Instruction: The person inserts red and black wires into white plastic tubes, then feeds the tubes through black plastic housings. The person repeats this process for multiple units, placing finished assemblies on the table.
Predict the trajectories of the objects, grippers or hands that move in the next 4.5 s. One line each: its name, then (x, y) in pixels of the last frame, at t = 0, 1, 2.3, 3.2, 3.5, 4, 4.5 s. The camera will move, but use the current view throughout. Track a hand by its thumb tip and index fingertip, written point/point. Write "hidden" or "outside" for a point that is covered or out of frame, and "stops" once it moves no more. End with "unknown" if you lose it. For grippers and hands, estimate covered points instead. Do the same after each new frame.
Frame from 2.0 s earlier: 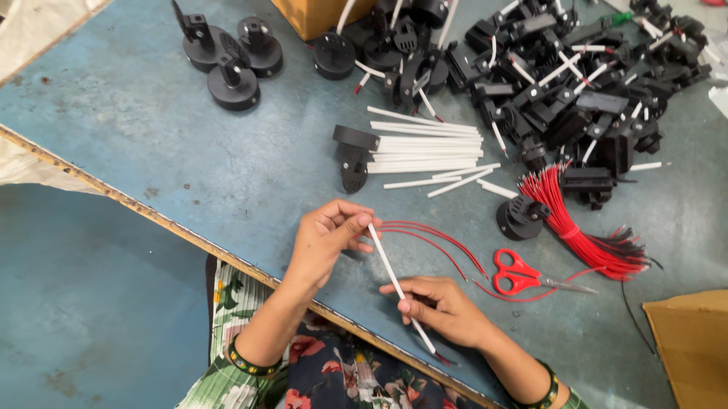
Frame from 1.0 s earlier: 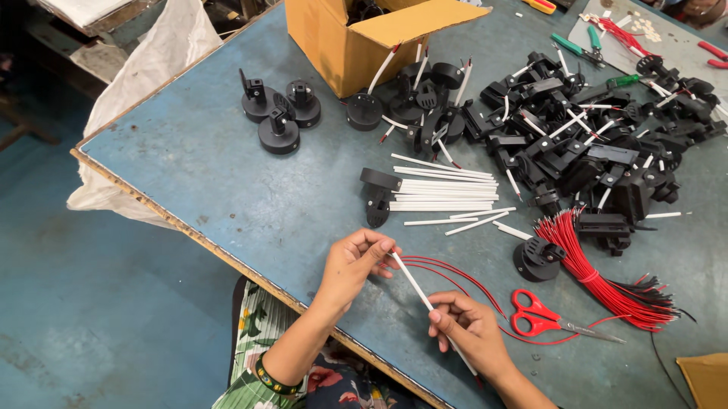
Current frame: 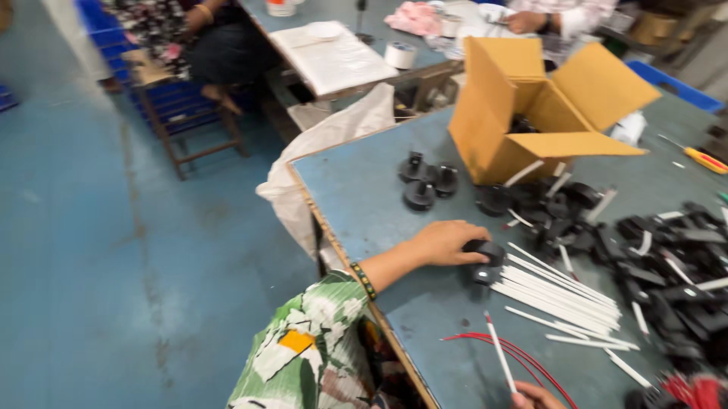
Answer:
white tube with red and black wires: (504, 364) outside (535, 408) outside outside outside outside
round black plastic housing: (485, 259) (443, 373) (466, 359) (433, 327) (432, 330) (441, 336) (449, 333)
left hand: (485, 261)/(488, 241) (458, 299)/(466, 284) (476, 378)/(463, 332) (412, 294)/(451, 297) (412, 296)/(452, 299) (422, 314)/(439, 292) (426, 307)/(456, 296)
right hand: (505, 379)/(504, 371) outside outside/(530, 402) outside outside outside outside

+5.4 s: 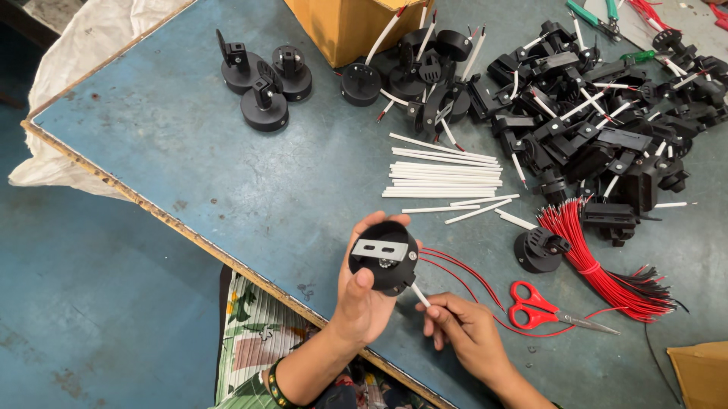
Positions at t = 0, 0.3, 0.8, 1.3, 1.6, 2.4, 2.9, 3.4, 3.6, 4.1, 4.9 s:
white tube with red and black wires: (424, 301) (435, 296) (421, 298) (420, 303) (434, 307) (433, 305) (444, 301) (442, 298) (444, 295) (448, 292) (441, 281)
round black plastic housing: (384, 258) (382, 249) (379, 250) (393, 266) (403, 280) (405, 279) (407, 288) (402, 290) (403, 290) (412, 294) (409, 283)
left hand: (360, 272)/(381, 215) (358, 251)/(376, 212) (356, 248)/(372, 215) (381, 276)/(390, 232) (408, 314)/(394, 250) (416, 304)/(400, 268) (423, 324)/(400, 278) (424, 331)/(395, 278) (415, 329)/(390, 278) (423, 327)/(412, 285) (426, 310)/(401, 270)
right hand: (433, 310)/(421, 311) (436, 309)/(441, 304) (428, 313)/(423, 313) (430, 308)/(417, 322) (428, 314)/(434, 306) (440, 306)/(427, 310) (449, 301)/(438, 303) (444, 305)/(446, 300) (447, 302)/(449, 298) (455, 294)/(451, 289) (451, 284)/(448, 280)

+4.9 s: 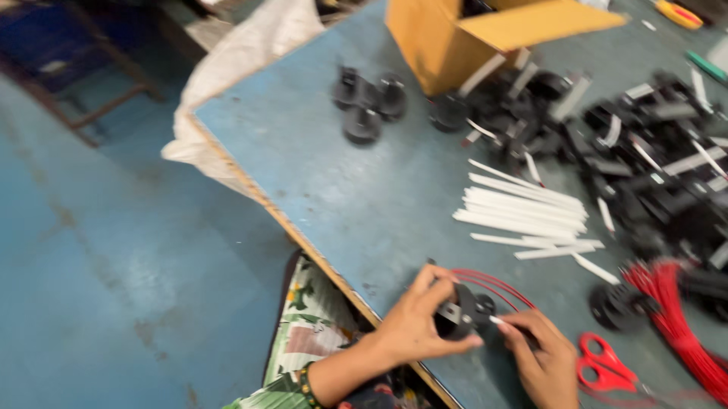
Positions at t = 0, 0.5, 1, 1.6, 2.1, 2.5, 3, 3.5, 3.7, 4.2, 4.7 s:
white tube with red and black wires: (495, 320) (481, 334) (477, 340) (479, 332) (483, 333) (485, 329) (483, 329) (482, 318) (477, 320) (459, 326) (460, 328)
round black plastic housing: (463, 312) (449, 326) (448, 329) (447, 321) (452, 326) (453, 324) (443, 322) (442, 318) (438, 315) (420, 333) (425, 344)
left hand: (476, 344)/(456, 298) (462, 353)/(445, 315) (459, 352)/(448, 316) (462, 352)/(438, 313) (468, 354)/(448, 311) (475, 357)/(448, 312) (475, 362)/(447, 311) (443, 368)/(417, 309) (434, 362)/(418, 308) (423, 363)/(414, 327) (431, 377)/(416, 345)
right hand: (506, 326)/(503, 322) (490, 335)/(486, 335) (481, 334)/(481, 342) (484, 338)/(488, 334) (486, 337)/(487, 333) (492, 334)/(490, 331) (493, 334)/(491, 330) (490, 322)/(486, 319) (484, 325)/(481, 322) (467, 331)/(466, 328) (469, 332)/(466, 329)

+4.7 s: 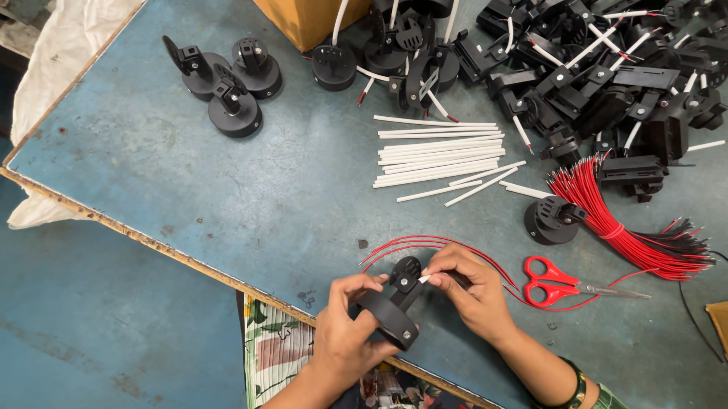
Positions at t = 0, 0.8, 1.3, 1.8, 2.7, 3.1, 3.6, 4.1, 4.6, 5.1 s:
white tube with red and black wires: (423, 279) (433, 286) (424, 291) (427, 288) (436, 258) (432, 259) (433, 265) (437, 269) (431, 263) (427, 261)
round black plastic housing: (394, 309) (401, 315) (387, 312) (396, 304) (402, 268) (405, 280) (405, 287) (404, 291) (399, 283) (397, 280)
left hand: (409, 336)/(384, 315) (414, 342)/(390, 307) (407, 341)/(380, 299) (412, 337)/(380, 287) (415, 304)/(389, 262) (418, 320)/(389, 278) (418, 318)/(393, 288) (416, 325)/(395, 291) (412, 315)/(388, 281) (414, 310)/(384, 280)
right hand: (432, 280)/(429, 277) (439, 282)/(439, 279) (429, 288)/(430, 283) (432, 289)/(432, 283) (442, 261)/(436, 252) (438, 264)/(433, 255) (443, 267)/(439, 260) (443, 266)/(448, 260) (440, 264)/(439, 257) (434, 263)/(434, 255)

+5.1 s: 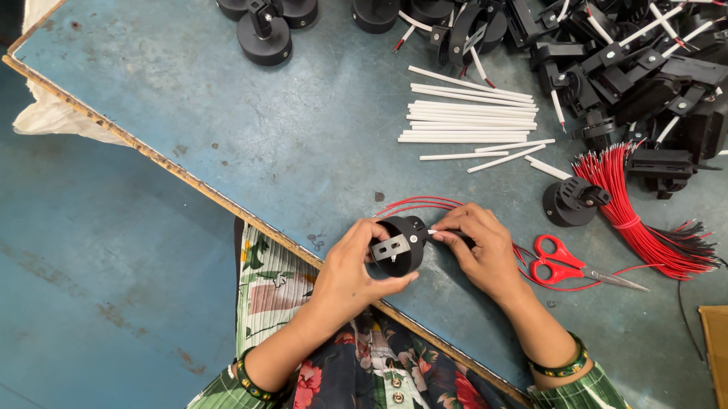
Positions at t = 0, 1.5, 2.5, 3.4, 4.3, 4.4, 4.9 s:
white tube with red and black wires: (431, 232) (434, 234) (453, 244) (447, 249) (430, 237) (433, 238) (415, 248)
round black plastic housing: (399, 244) (403, 220) (416, 227) (405, 237) (400, 227) (401, 227) (391, 254)
left hand: (412, 275)/(386, 242) (399, 250)/(383, 230) (436, 257)/(419, 193) (427, 264)/(408, 202) (372, 252)/(379, 239) (374, 246)/(378, 236) (374, 248)/(374, 245)
right hand: (438, 235)/(439, 227) (443, 240)/(444, 231) (458, 242)/(460, 238) (447, 252)/(450, 247) (432, 244)/(434, 233) (428, 249)/(436, 220) (372, 268)/(386, 226)

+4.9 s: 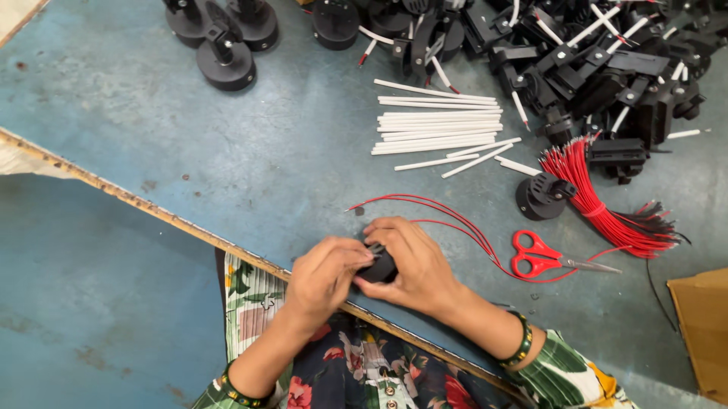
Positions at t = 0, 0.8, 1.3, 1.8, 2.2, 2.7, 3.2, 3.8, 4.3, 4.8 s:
white tube with red and black wires: (400, 254) (370, 276) (375, 258) (369, 257) (369, 256) (409, 300) (409, 282) (302, 7) outside outside
round black plastic housing: (378, 264) (386, 276) (387, 259) (381, 264) (384, 259) (375, 283) (367, 271) (314, 46) (343, 28) (349, 34)
left hand: (360, 259)/(360, 257) (348, 281)/(350, 276) (359, 280)/(346, 260) (330, 264)/(327, 256) (330, 261)/(321, 246) (379, 320)/(395, 276) (351, 302)/(372, 258) (337, 69)/(296, 34) (361, 58)/outside (232, 43)/(200, 19)
right hand: (360, 279)/(369, 237) (368, 295)/(381, 258) (369, 280)/(378, 232) (361, 280)/(375, 241) (368, 284)/(376, 228) unknown

